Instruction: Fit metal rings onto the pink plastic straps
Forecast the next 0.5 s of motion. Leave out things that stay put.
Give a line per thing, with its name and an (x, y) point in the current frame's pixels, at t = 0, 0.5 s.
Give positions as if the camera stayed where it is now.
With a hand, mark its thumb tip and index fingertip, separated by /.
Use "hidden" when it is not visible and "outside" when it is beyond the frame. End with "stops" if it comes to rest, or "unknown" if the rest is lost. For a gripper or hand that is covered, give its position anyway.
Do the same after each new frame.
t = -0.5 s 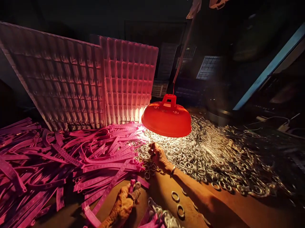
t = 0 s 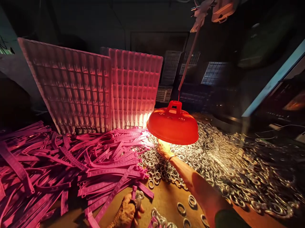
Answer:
pink plastic strap: (141, 187) (146, 178)
metal ring: (146, 189) (151, 181)
right hand: (157, 147)/(157, 143) (161, 178)/(157, 176)

